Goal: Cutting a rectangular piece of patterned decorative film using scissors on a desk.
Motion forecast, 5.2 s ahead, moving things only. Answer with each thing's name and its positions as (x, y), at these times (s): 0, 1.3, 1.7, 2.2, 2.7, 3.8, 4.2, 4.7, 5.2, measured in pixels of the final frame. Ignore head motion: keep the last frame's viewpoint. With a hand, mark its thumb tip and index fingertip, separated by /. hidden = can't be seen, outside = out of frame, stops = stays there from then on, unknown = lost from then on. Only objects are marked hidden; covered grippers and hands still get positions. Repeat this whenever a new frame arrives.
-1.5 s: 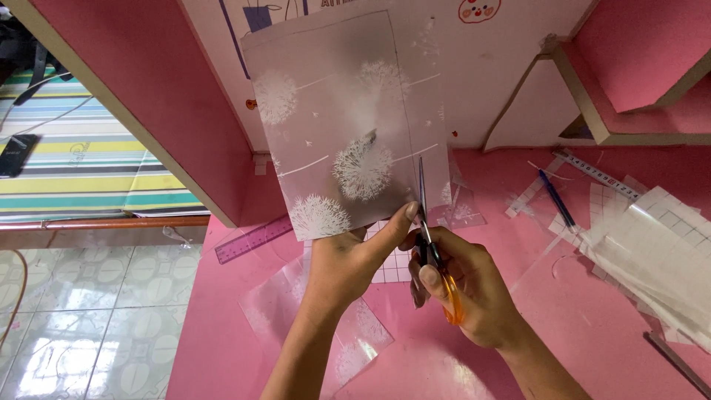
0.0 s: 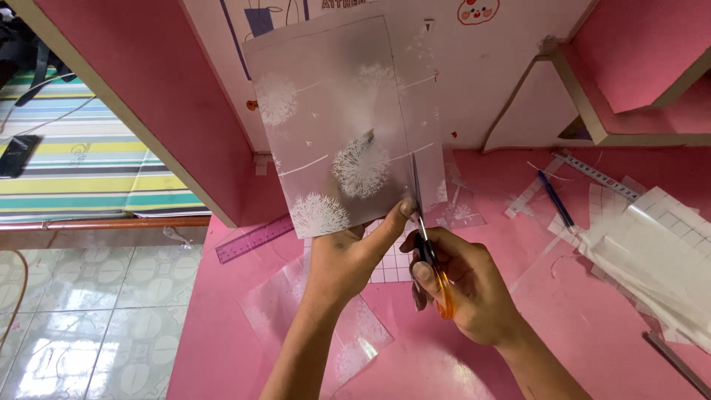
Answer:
frosted film sheet with dandelion pattern and drawn outline: (348, 118) (344, 123) (347, 124) (348, 124) (348, 124) (347, 124) (359, 126) stops
left hand: (408, 205)/(412, 192) (407, 206)/(402, 220) (408, 204)/(409, 190) (405, 203)/(409, 190) (405, 202)/(409, 194) (405, 204)/(411, 194) (416, 209)/(420, 208) stops
right hand: (413, 265)/(404, 256) (413, 264)/(403, 257) (413, 266)/(403, 259) (413, 270)/(405, 261) (412, 266)/(403, 260) (415, 273)/(404, 260) (421, 261)/(410, 258) (422, 260)/(410, 255) (421, 261)/(419, 264)

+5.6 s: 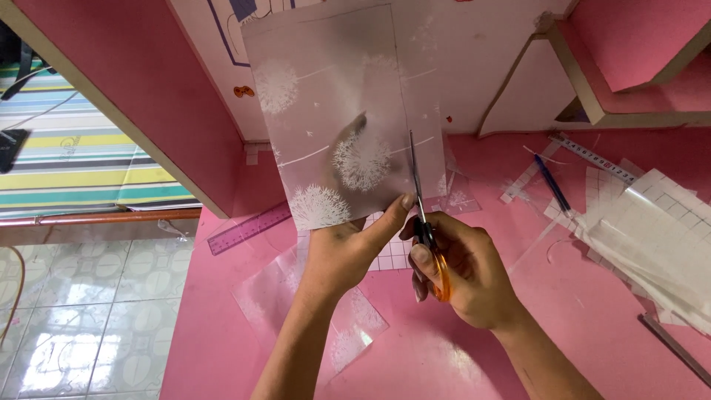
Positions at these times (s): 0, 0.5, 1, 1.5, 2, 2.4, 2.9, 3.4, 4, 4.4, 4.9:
frosted film sheet with dandelion pattern and drawn outline: (349, 110) (348, 110) (347, 109) (348, 111) (348, 110) (347, 110) (347, 109) (352, 139) (318, 145) (435, 175) (438, 188)
orange-handled scissors: (423, 222) (423, 222) (423, 222) (422, 222) (421, 222) (420, 222) (420, 221) (413, 227) (441, 258) (556, 166) (559, 168)
left hand: (410, 196)/(407, 194) (408, 196)/(404, 192) (407, 196)/(403, 193) (408, 194)/(402, 185) (408, 195)/(402, 195) (407, 195)/(401, 193) (408, 196)/(403, 199) (353, 166)/(347, 202) (331, 205)/(326, 174) (409, 216)/(414, 196) (389, 187)/(398, 198)
right hand: (411, 247)/(405, 246) (411, 248)/(406, 246) (412, 255)/(406, 247) (411, 250)/(403, 246) (412, 253)/(403, 247) (415, 261)/(402, 243) (413, 258)/(402, 247) (400, 254)/(396, 247) (440, 252)/(400, 254) (473, 186)/(502, 179) (478, 186)/(506, 166)

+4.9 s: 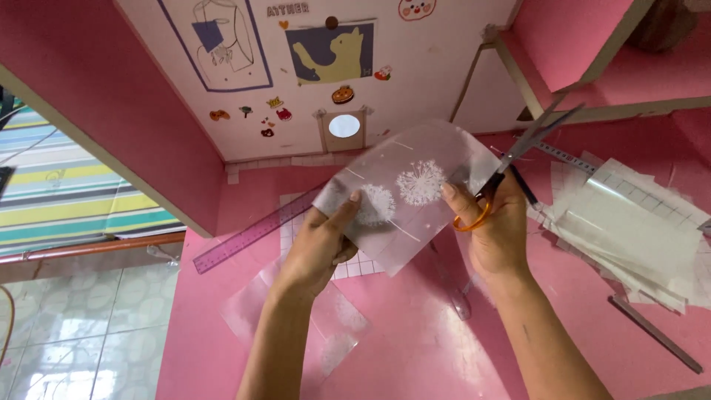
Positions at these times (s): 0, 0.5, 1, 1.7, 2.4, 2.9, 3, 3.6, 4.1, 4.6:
frosted film sheet with dandelion pattern and drawn outline: (402, 191) (379, 230) (388, 258) (336, 143) (281, 121) (294, 127) (300, 128) (329, 171) (341, 159) (329, 172)
orange-handled scissors: (505, 164) (500, 170) (501, 177) (475, 176) (368, 235) (377, 230) (378, 227) (393, 218) (409, 215) (418, 230)
left hand: (358, 194)/(368, 203) (346, 234)/(360, 204) (340, 258)/(360, 226) (311, 188)/(311, 156) (307, 180)/(290, 159) (325, 176)/(283, 139) (332, 172)/(314, 141) (357, 204)/(344, 174) (377, 215)/(372, 189) (198, 203)/(275, 144)
right hand: (437, 186)/(460, 166) (454, 199)/(461, 173) (452, 213)/(462, 178) (438, 190)/(442, 187) (366, 275)/(344, 222) (371, 261)/(349, 225) (374, 258)/(352, 233) (381, 243)/(367, 254) (400, 238)/(390, 245) (405, 253)/(405, 234)

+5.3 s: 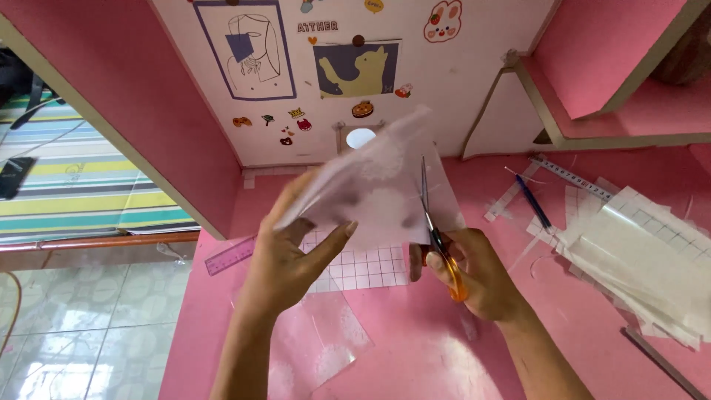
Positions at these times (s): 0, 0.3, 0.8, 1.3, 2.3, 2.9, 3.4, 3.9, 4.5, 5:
frosted film sheet with dandelion pattern and drawn outline: (372, 189) (344, 205) (337, 193) (333, 195) (327, 190) stops
orange-handled scissors: (433, 231) (426, 240) (419, 247) (416, 249) (414, 249) stops
left hand: (352, 227)/(329, 170) (328, 207)/(314, 184) (338, 220)/(293, 191) (335, 226)/(281, 185) (316, 216)/(277, 202) (313, 218)/(276, 203) (311, 218)/(278, 195) stops
right hand: (429, 260)/(414, 250) (414, 267)/(408, 264) (410, 270)/(405, 267) (405, 272)/(399, 263) (403, 271)/(404, 273) (403, 277)/(404, 275) (405, 282)/(408, 278) (404, 282)/(409, 280) (407, 281)/(413, 281) (407, 285)/(413, 285)

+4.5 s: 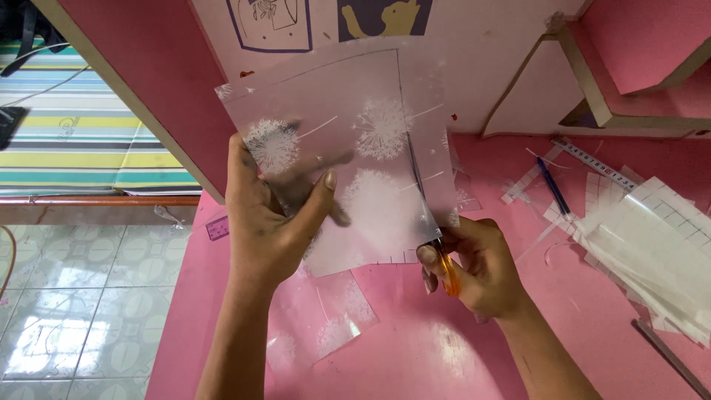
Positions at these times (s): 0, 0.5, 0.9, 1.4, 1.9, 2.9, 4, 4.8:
frosted film sheet with dandelion pattern and drawn outline: (345, 153) (345, 154) (347, 154) (344, 154) (343, 155) (342, 154) (372, 176) (371, 176)
left hand: (331, 180)/(293, 149) (328, 182)/(293, 146) (329, 182)/(293, 146) (327, 181)/(293, 146) (325, 182)/(291, 145) (328, 181)/(291, 141) (356, 194)/(328, 143) (356, 194)/(326, 143)
right hand: (424, 259)/(431, 259) (423, 262)/(431, 263) (421, 261)/(427, 262) (423, 258)/(431, 263) (424, 257)/(423, 257) (423, 257)/(421, 258) (442, 258)/(431, 257) (436, 257)/(430, 257)

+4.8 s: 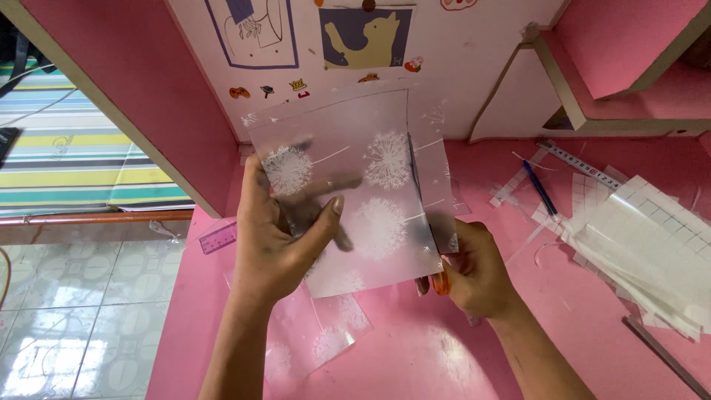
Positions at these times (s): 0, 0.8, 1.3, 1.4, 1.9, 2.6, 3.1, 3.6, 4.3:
frosted film sheet with dandelion pattern and drawn outline: (354, 187) (354, 186) (353, 186) (353, 186) (353, 187) (364, 195) (363, 195) (362, 196) (353, 204)
left hand: (341, 205)/(309, 156) (340, 203)/(308, 155) (339, 204)/(308, 155) (338, 203)/(308, 155) (337, 204)/(306, 153) (349, 214)/(319, 157) (348, 210)/(318, 156) (347, 212)/(316, 155) (329, 186)/(300, 164)
right hand: (424, 262)/(418, 262) (433, 266)/(424, 270) (433, 263)/(417, 264) (431, 264)/(423, 271) (429, 263)/(420, 271) (419, 252)/(416, 260) (417, 250)/(410, 250) (418, 252)/(410, 246) (415, 259)/(418, 272)

